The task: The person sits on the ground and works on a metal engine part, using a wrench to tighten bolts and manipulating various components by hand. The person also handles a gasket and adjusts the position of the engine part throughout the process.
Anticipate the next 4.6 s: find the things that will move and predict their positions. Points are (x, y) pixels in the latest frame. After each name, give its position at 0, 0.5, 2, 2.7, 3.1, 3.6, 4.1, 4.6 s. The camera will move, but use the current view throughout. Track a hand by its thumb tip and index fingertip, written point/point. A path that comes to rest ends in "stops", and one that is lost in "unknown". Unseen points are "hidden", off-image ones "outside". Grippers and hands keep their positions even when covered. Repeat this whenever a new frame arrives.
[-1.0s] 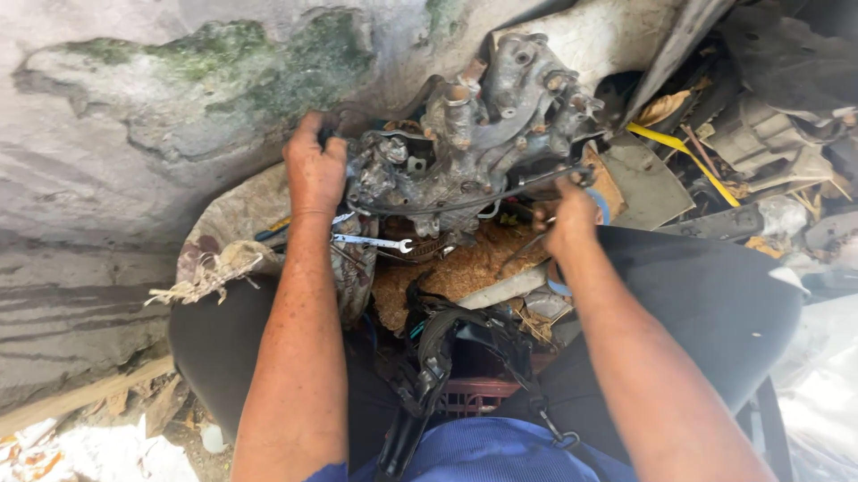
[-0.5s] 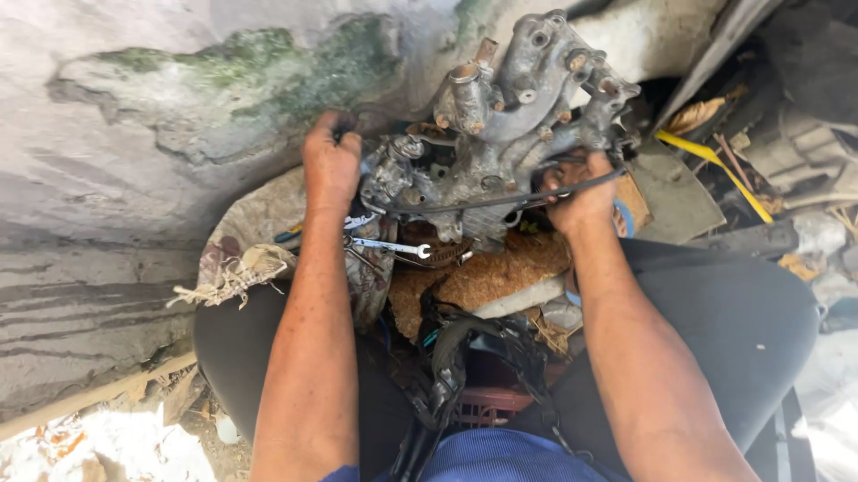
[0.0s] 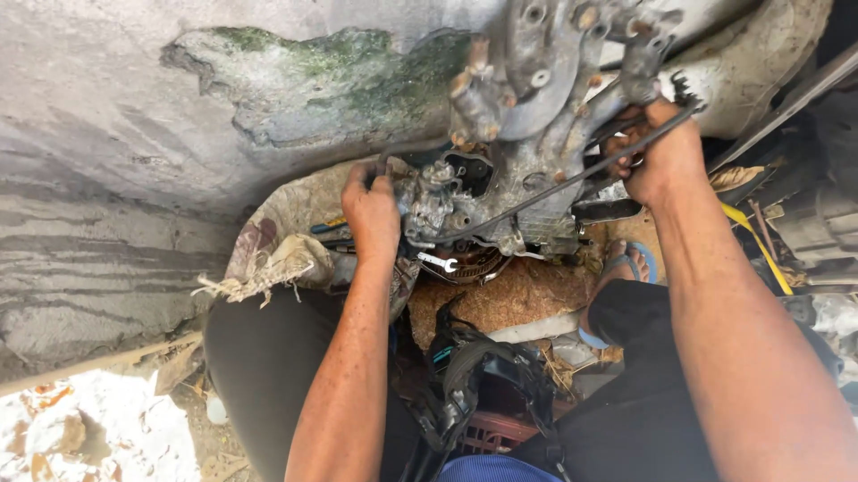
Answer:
grey metal engine intake manifold: (536, 134) (526, 153) (523, 140) (523, 140) (511, 136) (517, 130) (519, 130) (519, 123)
black rubber hose with clips: (570, 181) (569, 202) (584, 282) (547, 274) (575, 183) (576, 176) (573, 181) (577, 167)
left hand: (382, 177)/(390, 168) (382, 184)/(388, 176) (529, 242)/(527, 226) (517, 243)/(520, 232) (366, 185)/(360, 181) (383, 180)/(369, 180) stops
right hand: (636, 88)/(637, 115) (631, 99)/(625, 129) (551, 237)/(551, 206) (526, 251)/(518, 225) (469, 202)/(469, 195) (474, 191)/(470, 183) (466, 191)/(464, 191) (458, 196)/(464, 191)

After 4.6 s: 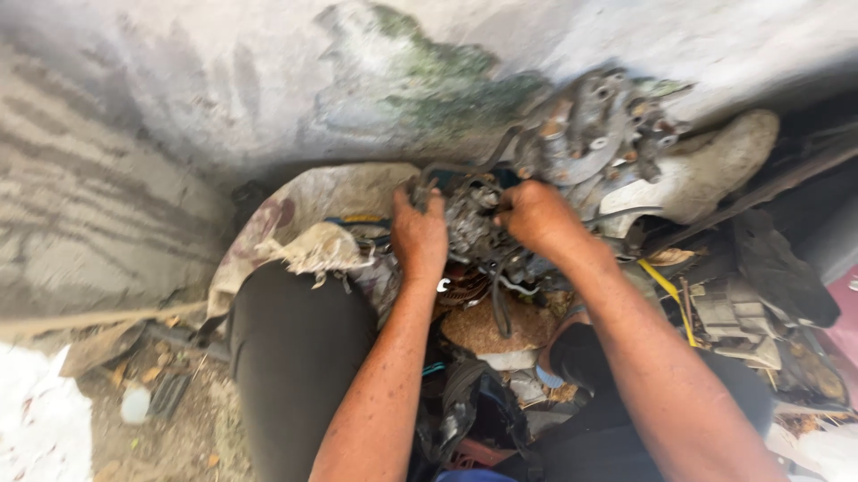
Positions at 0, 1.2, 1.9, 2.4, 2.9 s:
grey metal engine intake manifold: (552, 167) (545, 193) (550, 191) (557, 186) (557, 186)
black rubber hose with clips: (614, 216) (615, 275) (585, 319) (586, 362) (597, 346)
left hand: (432, 191)/(412, 185) (429, 190)/(409, 184) (453, 193)/(436, 164) (564, 263)/(588, 248) (545, 374)/(542, 373)
right hand: (497, 219)/(498, 215) (528, 334)/(525, 337) (572, 332)/(564, 318) (616, 291)/(626, 280) (597, 298)/(600, 295)

